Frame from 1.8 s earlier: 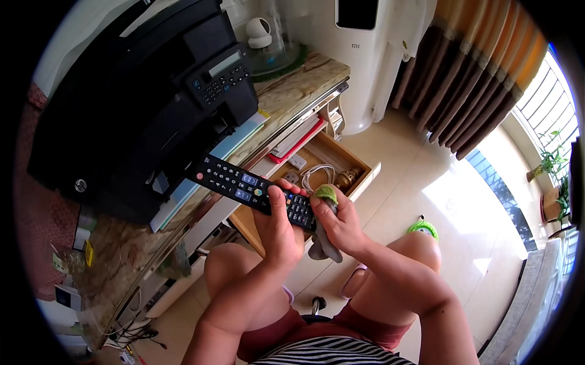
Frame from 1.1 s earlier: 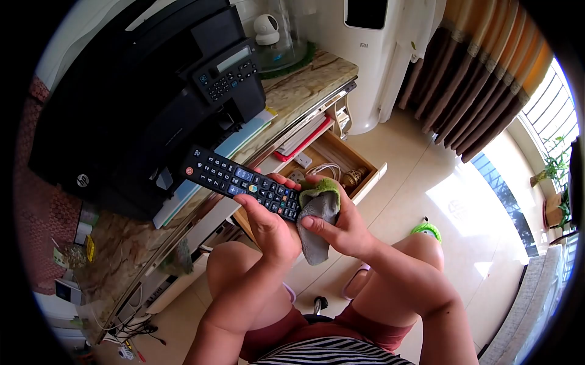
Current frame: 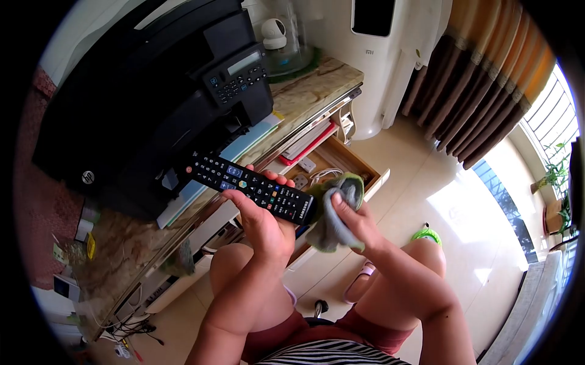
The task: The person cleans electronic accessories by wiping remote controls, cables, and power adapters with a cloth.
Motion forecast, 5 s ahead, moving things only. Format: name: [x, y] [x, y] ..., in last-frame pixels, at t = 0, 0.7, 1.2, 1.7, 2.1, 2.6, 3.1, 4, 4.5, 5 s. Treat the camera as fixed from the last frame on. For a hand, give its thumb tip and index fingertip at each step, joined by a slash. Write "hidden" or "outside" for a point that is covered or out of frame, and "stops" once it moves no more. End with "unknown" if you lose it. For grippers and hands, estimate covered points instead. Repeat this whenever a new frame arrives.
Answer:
black Samsung remote control: [250, 188] [276, 184] [328, 195] [335, 204] [333, 216] [322, 221] [322, 225] [248, 191] [277, 195] [278, 200]
green and gray cloth: [335, 212] [351, 190] [363, 177] [368, 184] [373, 188] [366, 195] [364, 206] [340, 210] [364, 207] [348, 216]
left hand: [221, 192]/[251, 165] [252, 194]/[294, 179] [313, 216]/[333, 215] [335, 232]/[331, 209] [322, 244]/[319, 218] [308, 247]/[314, 222] [306, 238]/[315, 233] [260, 193]/[259, 169] [296, 204]/[298, 187] [311, 216]/[310, 199]
right hand: [332, 196]/[323, 196] [352, 170]/[348, 167] [367, 167]/[363, 140] [371, 163]/[358, 151] [366, 160]/[358, 165] [374, 165]/[356, 165] [354, 221]/[346, 176] [344, 182]/[325, 188] [374, 186]/[360, 172] [327, 224]/[340, 204]

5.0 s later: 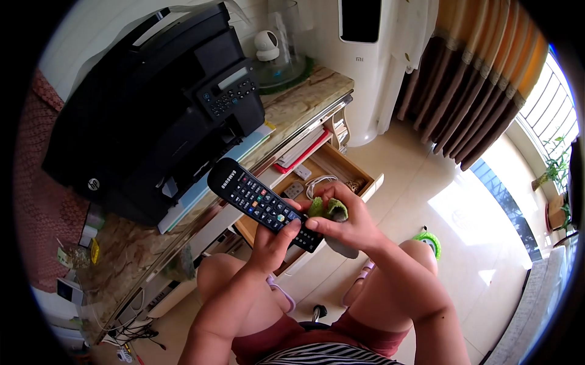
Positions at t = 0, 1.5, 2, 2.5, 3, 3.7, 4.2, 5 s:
black Samsung remote control: [265, 205] [246, 211] [234, 220] [236, 217] [242, 212] [260, 210] [286, 243] [278, 214]
green and gray cloth: [331, 219] [343, 222] [327, 245] [326, 248] [332, 246] [350, 225] [388, 224] [379, 221]
left hand: [296, 220]/[295, 204] [229, 206]/[249, 194] [232, 245]/[250, 198] [220, 234]/[248, 201] [203, 212]/[238, 192] [238, 217]/[269, 198] [285, 241]/[288, 239] [280, 216]/[275, 209]
right hand: [310, 227]/[324, 208] [318, 234]/[311, 223] [306, 239]/[304, 232] [303, 244]/[304, 233] [313, 233]/[310, 228] [331, 210]/[334, 204] [375, 200]/[376, 202] [366, 212]/[369, 210]

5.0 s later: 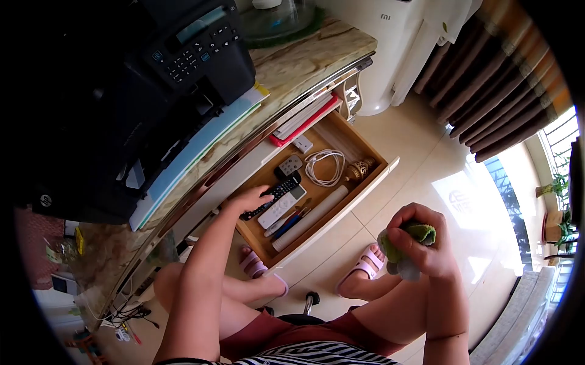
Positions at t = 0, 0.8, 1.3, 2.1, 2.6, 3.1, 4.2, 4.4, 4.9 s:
black Samsung remote control: [271, 195] [282, 189] [278, 191] [271, 186] [276, 189] [271, 196] stops
green and gray cloth: [405, 247] [409, 253] [421, 252] [461, 273] [412, 290] [386, 240] [362, 246] [355, 250] [305, 266]
white charger bundled with cables: hidden hidden hidden [414, 254] [414, 254] [414, 254] [414, 254] [425, 258] [454, 232]
left hand: [273, 197]/[268, 185] [279, 195]/[277, 180] [268, 199]/[265, 190] [275, 202]/[272, 190] [291, 203]/[291, 190] [394, 240]/[389, 210] [365, 241]/[365, 231] [356, 244]/[355, 235] [318, 229]/[316, 231]
right hand: [391, 234]/[394, 228] [394, 245]/[396, 239] [411, 234]/[412, 232] [473, 253]/[471, 252] [415, 269]/[429, 266] [405, 217]/[387, 213] [410, 255]/[423, 248] [426, 251]/[428, 246] [459, 232]/[452, 210]

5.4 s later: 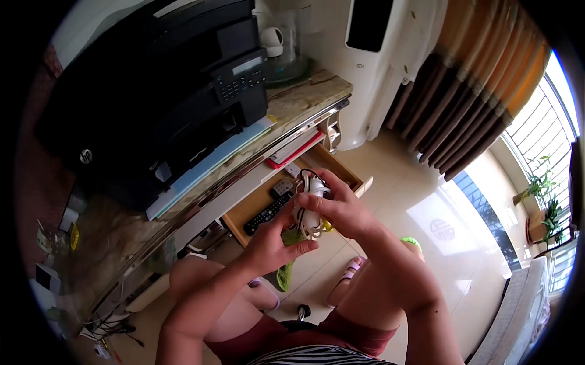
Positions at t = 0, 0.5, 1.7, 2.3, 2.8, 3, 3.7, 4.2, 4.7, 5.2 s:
green and gray cloth: [287, 263] [284, 253] [277, 276] [287, 267] [280, 257] [280, 267] [252, 306] [232, 276] [235, 275] [239, 287]
white charger bundled with cables: [312, 203] [286, 192] [318, 244] [302, 218] [273, 208] [278, 224] [260, 215] [245, 203] [243, 210] [241, 207]
left hand: [317, 249]/[301, 194] [290, 221]/[291, 203] [302, 263]/[314, 249] [294, 239]/[305, 229] [277, 229]/[278, 223] [283, 239]/[280, 231] [286, 283]/[282, 272] [276, 286]/[275, 275] [277, 283]/[280, 272] [281, 284]/[283, 273]
right hand: [304, 198]/[301, 178] [302, 189]/[292, 168] [327, 229]/[326, 219] [310, 212]/[303, 212] [291, 220]/[284, 209] [283, 226]/[283, 226] [261, 213]/[270, 215] [242, 205]/[249, 208] [236, 213]/[247, 208] [245, 229]/[234, 214]

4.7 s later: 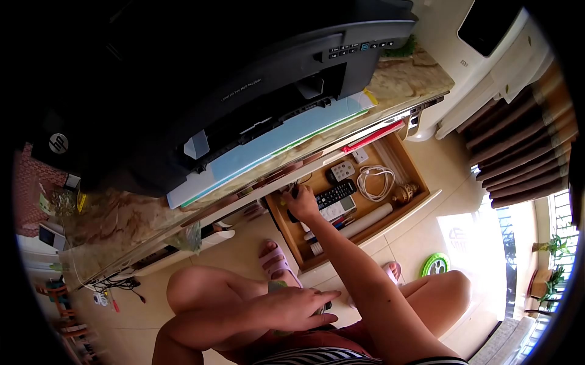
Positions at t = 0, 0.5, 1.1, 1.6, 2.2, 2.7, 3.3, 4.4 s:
green and gray cloth: [282, 294] [285, 310] [338, 332] [382, 297] [396, 261] [394, 258] [394, 259] [384, 289]
stacked tape rolls: hidden hidden [418, 291] [418, 291] [418, 289] [418, 289] [418, 288] [435, 228]
left hand: [335, 319]/[335, 296] [339, 320]/[337, 297] [369, 331]/[371, 304] [392, 262]/[390, 252] [411, 221]/[404, 216] [409, 218]/[403, 213] [407, 219]/[401, 214] [389, 283]/[390, 270]
right hand: [283, 194]/[296, 189] [292, 218]/[283, 198] [395, 214]/[391, 202] [443, 277]/[444, 271] [411, 289]/[420, 293] [412, 288]/[422, 290] [412, 287]/[422, 288] [429, 236]/[445, 218]

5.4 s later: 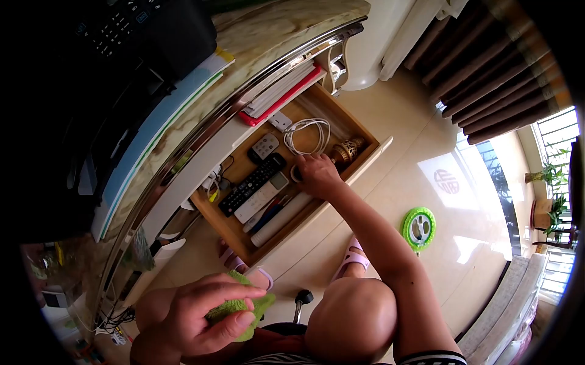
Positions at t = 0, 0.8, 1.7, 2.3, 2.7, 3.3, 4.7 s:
green and gray cloth: [241, 308] [295, 300] [319, 289] [333, 282] [333, 287] [301, 308] [234, 326]
white multi-socket plug adapter: [386, 255] [386, 255] [386, 255] [388, 254] [388, 252] [321, 252] [213, 266]
left hand: [255, 319]/[262, 293] [281, 280]/[278, 263] unknown
right hand: [300, 183]/[300, 163] [406, 236]/[407, 233] [396, 253]/[394, 258] [388, 257]/[393, 259] [379, 257]/[391, 257] [336, 279]/[332, 246] [278, 300]/[254, 258]

